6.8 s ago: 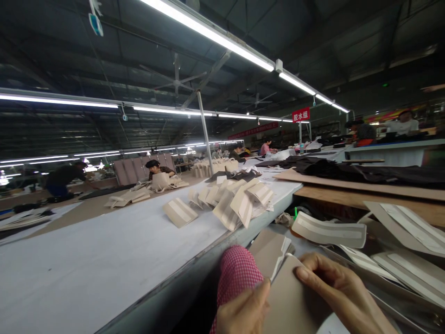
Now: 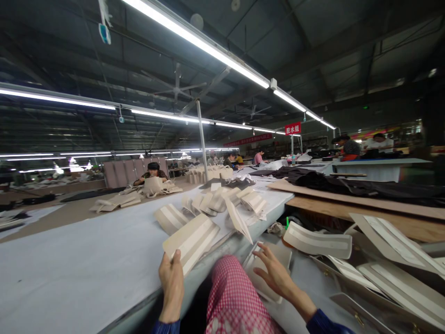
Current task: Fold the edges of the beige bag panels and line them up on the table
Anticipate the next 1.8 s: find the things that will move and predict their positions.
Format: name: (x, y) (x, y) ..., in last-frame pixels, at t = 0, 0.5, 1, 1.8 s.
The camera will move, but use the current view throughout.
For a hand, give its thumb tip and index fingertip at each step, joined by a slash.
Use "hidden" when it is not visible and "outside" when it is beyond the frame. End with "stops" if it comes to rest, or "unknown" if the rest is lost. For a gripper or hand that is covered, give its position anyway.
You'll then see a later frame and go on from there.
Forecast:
right hand: (252, 267)/(250, 253) (258, 287)/(259, 276) (256, 290)/(254, 277) (264, 282)/(264, 279)

